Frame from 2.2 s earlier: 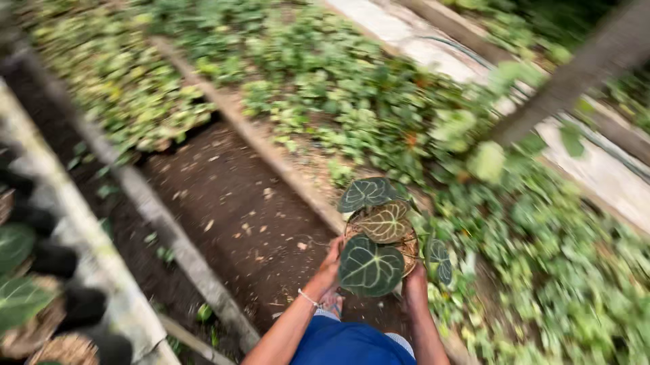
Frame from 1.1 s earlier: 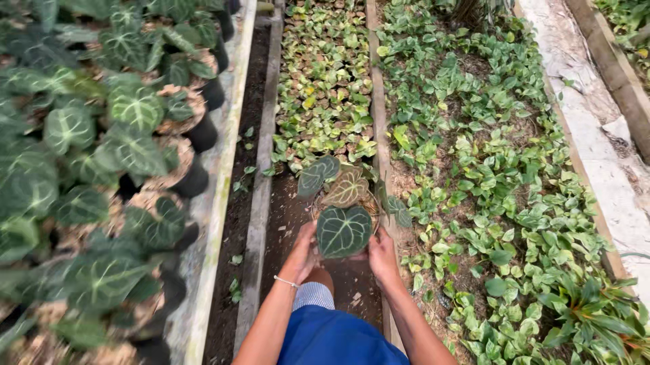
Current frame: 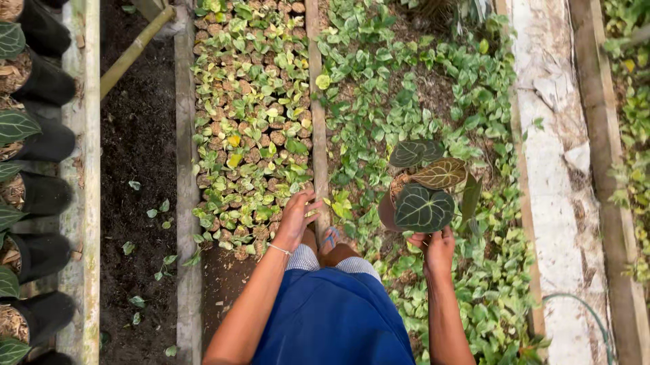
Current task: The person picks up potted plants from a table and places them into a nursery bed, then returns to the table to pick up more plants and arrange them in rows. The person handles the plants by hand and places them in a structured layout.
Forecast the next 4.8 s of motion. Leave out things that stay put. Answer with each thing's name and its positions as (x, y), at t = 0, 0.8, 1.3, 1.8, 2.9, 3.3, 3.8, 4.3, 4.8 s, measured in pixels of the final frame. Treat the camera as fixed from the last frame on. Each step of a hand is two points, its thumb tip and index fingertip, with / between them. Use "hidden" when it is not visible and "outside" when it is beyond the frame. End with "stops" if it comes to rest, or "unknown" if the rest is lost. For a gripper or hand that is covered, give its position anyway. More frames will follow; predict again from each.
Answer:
brown pot with large veined leaves and one bronze leaf: (418, 198) (412, 34) outside outside outside outside outside outside outside
left hand: (304, 194)/(312, 191) (286, 26)/(293, 29) outside outside outside outside outside outside outside
right hand: (436, 225)/(428, 222) (426, 60)/(423, 57) outside outside outside outside outside outside outside

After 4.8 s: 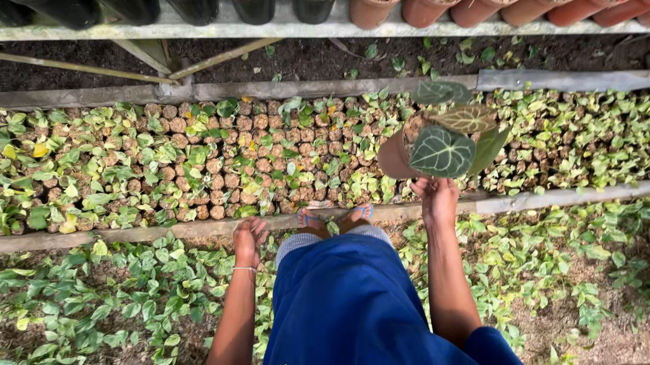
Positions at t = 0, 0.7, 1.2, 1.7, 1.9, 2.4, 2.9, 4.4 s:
brown pot with large veined leaves and one bronze leaf: (427, 144) (460, 113) outside outside outside outside outside outside
left hand: (247, 218)/(254, 213) (197, 139)/(206, 131) outside outside outside outside outside outside
right hand: (441, 173)/(434, 171) (474, 142)/(467, 144) outside outside outside outside outside outside

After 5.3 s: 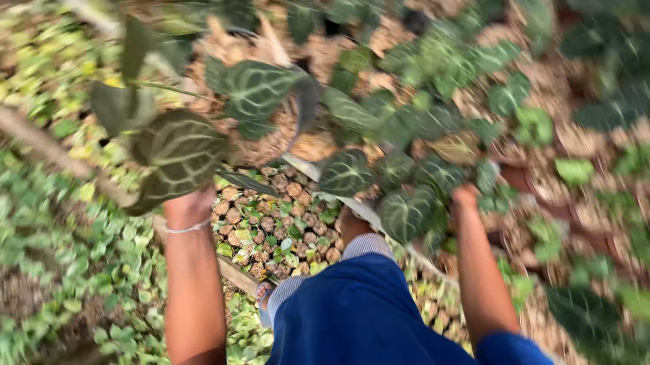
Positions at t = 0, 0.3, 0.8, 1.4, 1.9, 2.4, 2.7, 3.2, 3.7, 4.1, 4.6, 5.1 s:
black pot with dark white-veined leaves: (246, 101) (113, 213) outside (75, 318) outside outside outside outside outside outside outside outside
left hand: (186, 145)/(182, 129) (100, 251)/(101, 239) outside (83, 331)/(80, 328) outside outside outside outside outside outside outside outside
right hand: (449, 178)/(450, 175) (418, 135)/(427, 125) (162, 330)/(164, 313) (143, 290)/(140, 277) (67, 222)/(75, 207) outside outside outside outside outside outside outside

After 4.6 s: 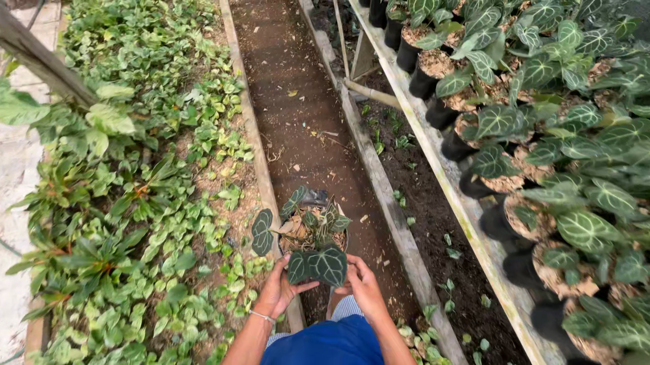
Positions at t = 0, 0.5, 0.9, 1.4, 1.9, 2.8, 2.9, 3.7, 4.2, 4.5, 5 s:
black pot with dark white-veined leaves: (313, 233) (305, 118) (296, 53) (305, 2) outside outside outside outside outside outside outside
left hand: (286, 257)/(301, 255) (288, 138)/(298, 137) (282, 67)/(286, 70) (287, 4)/(293, 11) outside/(262, 1) outside outside outside outside outside outside
right hand: (348, 265)/(341, 257) (336, 125)/(335, 120) (321, 59)/(320, 51) (320, 18)/(324, 8) outside outside outside outside outside outside outside

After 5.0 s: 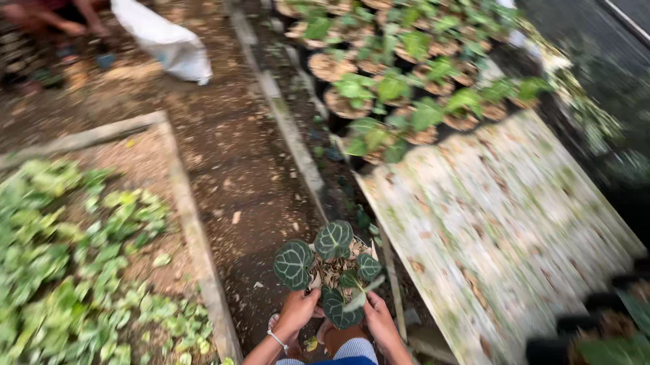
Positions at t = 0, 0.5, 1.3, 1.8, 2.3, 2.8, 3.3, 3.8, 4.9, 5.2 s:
black pot with dark white-veined leaves: (340, 272) (479, 280) (577, 253) (641, 204) outside outside outside hidden hidden hidden
left hand: (318, 290)/(322, 289) (425, 282)/(423, 287) (464, 268)/(461, 232) (451, 279)/(446, 245) (446, 280)/(443, 247) (447, 279)/(443, 248) (451, 278)/(447, 246) (455, 275)/(454, 244) (352, 221)/(359, 198) (347, 222)/(355, 198)
right hand: (360, 297)/(352, 297) (458, 320)/(441, 315) (534, 283)/(522, 277) (620, 220)/(604, 220) outside/(633, 238) outside/(639, 248) outside/(636, 247) (587, 210)/(572, 209) (393, 326)/(384, 339) (392, 337)/(380, 349)

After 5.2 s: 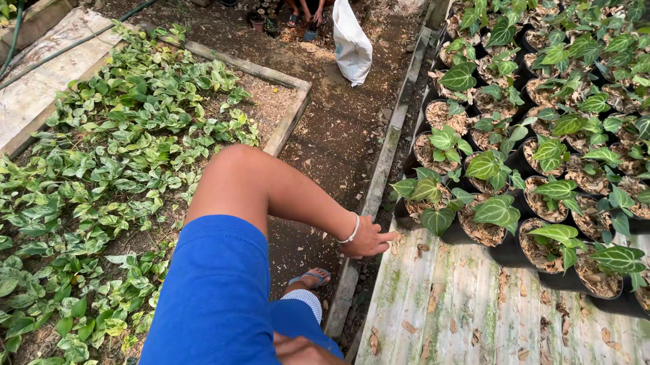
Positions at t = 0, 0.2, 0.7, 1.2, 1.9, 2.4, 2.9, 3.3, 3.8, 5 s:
black pot with small green heart-shaped leaves: (427, 201) (427, 201) (427, 201) (427, 201) (431, 216) (435, 218) (445, 298) outside outside outside
black pot with compact bright green leaves: (440, 149) (440, 149) (440, 149) (440, 149) (440, 149) (439, 164) (420, 201) (453, 304) outside outside
left hand: (353, 254)/(379, 243) (358, 256)/(386, 241) (386, 200)/(382, 202) (409, 169)/(405, 179) (408, 182)/(405, 193) (401, 184)/(398, 186) (378, 205)/(381, 204) (399, 283)/(407, 280) (410, 355)/(416, 349) (406, 352)/(412, 345)
right hand: (277, 349)/(265, 355) (283, 362)/outside (404, 266)/(397, 270) (405, 249)/(406, 252) (405, 267)/(400, 264) (403, 268)/(394, 265) (400, 336)/(388, 327) outside outside outside

